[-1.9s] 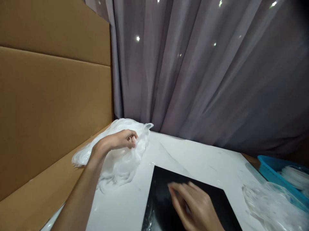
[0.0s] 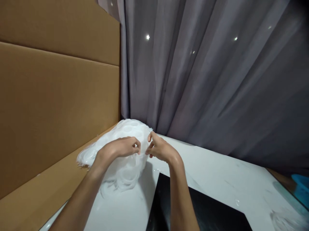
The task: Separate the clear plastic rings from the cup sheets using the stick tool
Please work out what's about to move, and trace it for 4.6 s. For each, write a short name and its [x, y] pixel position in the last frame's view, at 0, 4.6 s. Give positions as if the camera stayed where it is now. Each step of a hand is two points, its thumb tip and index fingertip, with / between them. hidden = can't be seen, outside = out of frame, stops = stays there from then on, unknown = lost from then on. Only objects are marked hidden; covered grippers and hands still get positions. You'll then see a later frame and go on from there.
translucent plastic sheet of rings: [123, 160] [90, 184]
left hand: [140, 151]/[137, 152] [94, 108]/[110, 93]
right hand: [149, 153]/[148, 143] [130, 102]/[130, 114]

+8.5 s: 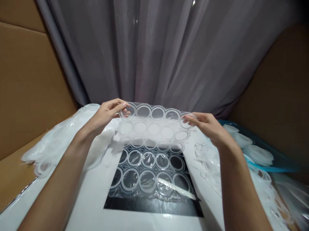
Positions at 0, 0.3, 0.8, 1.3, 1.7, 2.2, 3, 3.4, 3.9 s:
translucent plastic sheet of rings: [152, 149] [151, 151] [149, 155] [149, 159] [149, 158] [149, 158] [150, 162] [148, 160] [151, 162]
white stick tool: [178, 189] [178, 189] [178, 189] [178, 189] [178, 189] [178, 189] [189, 204] [192, 207] [203, 217]
left hand: [128, 103]/[130, 106] [130, 108]/[131, 111] [130, 120]/[128, 115] [139, 138]/[138, 133] [138, 138]/[139, 129] [139, 138]/[138, 130] [177, 215]/[178, 192] [169, 193]/[177, 193] [177, 181]/[178, 183]
right hand: [185, 115]/[183, 120] [180, 118]/[180, 124] [169, 137]/[174, 126] [169, 149]/[171, 147] [168, 136]/[167, 132] [173, 139]/[170, 135] [192, 206]/[195, 208] [191, 204]/[194, 206] [215, 226]/[206, 226]

